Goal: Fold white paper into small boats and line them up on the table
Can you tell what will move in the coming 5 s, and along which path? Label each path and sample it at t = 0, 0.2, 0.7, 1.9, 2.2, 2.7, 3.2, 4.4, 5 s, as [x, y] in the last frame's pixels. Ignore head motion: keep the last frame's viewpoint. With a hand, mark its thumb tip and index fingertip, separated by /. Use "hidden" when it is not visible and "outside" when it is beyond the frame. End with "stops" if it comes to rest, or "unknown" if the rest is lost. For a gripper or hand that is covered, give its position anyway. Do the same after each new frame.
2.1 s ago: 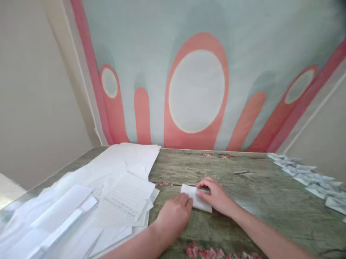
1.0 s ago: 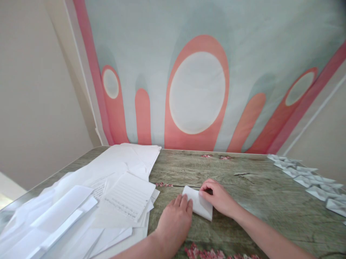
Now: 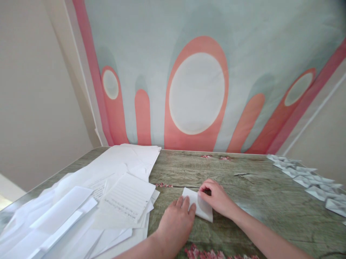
folded white paper: [197, 204] [197, 204] [197, 204] [198, 204] [197, 204] [197, 204] [197, 202] [199, 198] [198, 197]
left hand: [190, 216]/[194, 206] [191, 216]/[194, 207] [191, 216]/[194, 206] [196, 218]/[197, 203] [196, 218]/[197, 202] [196, 217]/[196, 202] [194, 222]/[197, 206] [203, 225]/[200, 206] [200, 223]/[197, 206]
right hand: [201, 193]/[201, 196] [201, 193]/[201, 196] [202, 193]/[201, 196] [205, 190]/[198, 189] [206, 201]/[196, 201] [209, 205]/[197, 199] [211, 205]/[198, 198] [215, 199]/[200, 193] [215, 199]/[200, 193]

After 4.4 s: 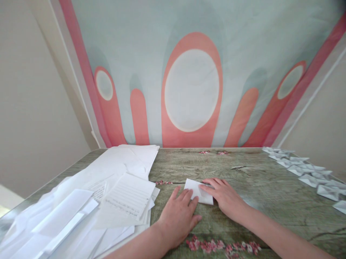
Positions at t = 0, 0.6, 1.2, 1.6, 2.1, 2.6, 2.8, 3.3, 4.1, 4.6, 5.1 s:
left hand: [203, 217]/[200, 200] [200, 216]/[196, 200] [201, 214]/[196, 200] [200, 211]/[197, 198] [201, 212]/[196, 198] [200, 213]/[196, 198] [201, 214]/[198, 198] [190, 207]/[187, 195] [198, 210]/[199, 202] stops
right hand: [214, 193]/[199, 188] [214, 192]/[199, 188] [207, 203]/[195, 201] [204, 207]/[198, 205] [209, 208]/[209, 208] [210, 203]/[200, 200] [208, 205]/[199, 200] [208, 205]/[199, 200] [210, 203]/[205, 205] [210, 200]/[205, 201] [208, 193]/[209, 200]

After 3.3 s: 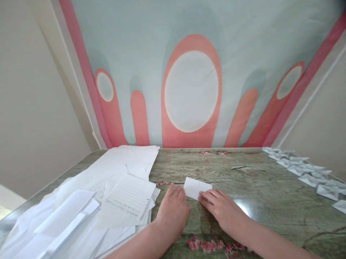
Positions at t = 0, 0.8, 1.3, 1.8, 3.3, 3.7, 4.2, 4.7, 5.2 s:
left hand: [191, 207]/[188, 195] [198, 210]/[199, 202] [197, 212]/[199, 202] [197, 211]/[199, 202] [204, 217]/[201, 199] stops
right hand: [208, 205]/[199, 200] [210, 203]/[205, 205] [210, 200]/[205, 201] [208, 193]/[209, 200] [204, 189]/[211, 194] [204, 189]/[211, 194] [206, 189]/[205, 190] [205, 204]/[200, 201] [216, 196]/[216, 200]

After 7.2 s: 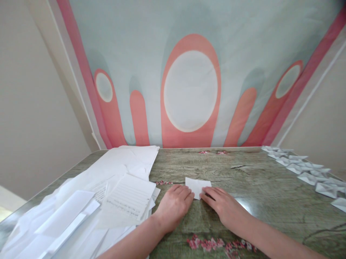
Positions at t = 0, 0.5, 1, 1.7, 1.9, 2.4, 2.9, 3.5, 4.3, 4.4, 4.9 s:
left hand: [191, 202]/[195, 197] [197, 209]/[199, 209] [197, 209]/[200, 209] [195, 206]/[199, 207] [196, 201]/[199, 205] [195, 196]/[192, 201] [194, 195]/[193, 197] [194, 194]/[193, 196] [195, 196]/[194, 186] [195, 196]/[194, 186] [195, 198]/[198, 196]
right hand: [212, 201]/[200, 196] [210, 204]/[199, 199] [218, 210]/[198, 204] [228, 210]/[201, 200] [228, 210]/[200, 201] [231, 207]/[201, 196] [234, 208]/[201, 202] [231, 209]/[201, 203] [228, 210]/[201, 204] [227, 210]/[201, 204] [214, 210]/[197, 205]

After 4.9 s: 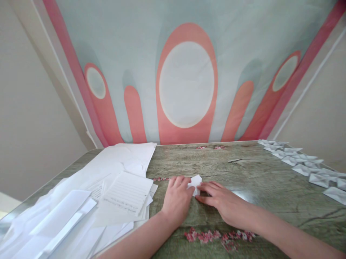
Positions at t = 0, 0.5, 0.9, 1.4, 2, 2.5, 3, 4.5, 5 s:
folded white paper: [194, 185] [192, 185] [192, 185] [192, 186] [190, 193] [192, 196] stops
left hand: [192, 193]/[195, 191] [190, 202]/[196, 192] [186, 205]/[192, 194] [180, 199]/[181, 196] [187, 198]/[183, 188] [189, 201]/[183, 190] [190, 201]/[189, 192] [197, 221]/[186, 192] [199, 223]/[187, 192]
right hand: [210, 204]/[194, 200] [211, 205]/[195, 200] [214, 207]/[196, 200] [208, 205]/[195, 199] [203, 202]/[192, 201] [199, 194]/[199, 189] [200, 196]/[198, 190] [200, 199]/[196, 199] [196, 212]/[191, 197]

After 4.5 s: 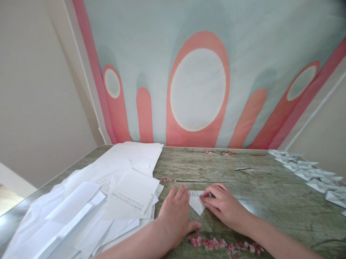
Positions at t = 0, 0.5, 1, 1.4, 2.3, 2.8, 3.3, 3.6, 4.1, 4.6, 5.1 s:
folded white paper: [197, 201] [197, 201] [198, 200] [197, 197] [199, 196] [199, 200] [200, 202] [201, 200] [201, 196] [202, 197] [201, 194]
left hand: [202, 225]/[192, 195] [204, 228]/[193, 195] [203, 228]/[192, 194] [207, 221]/[194, 192] [192, 199]/[187, 196] [192, 200]/[187, 188] [192, 207]/[188, 193] [194, 202]/[193, 198] [190, 200]/[198, 199] [199, 207]/[198, 205] [196, 197]/[195, 203]
right hand: [206, 204]/[202, 203] [201, 216]/[197, 201] [207, 212]/[208, 203] [203, 210]/[198, 198] [211, 194]/[213, 201] [209, 196]/[209, 193] [209, 201]/[207, 193] [210, 200]/[209, 196] [217, 199]/[211, 201] [214, 205]/[210, 205] [212, 195]/[213, 203]

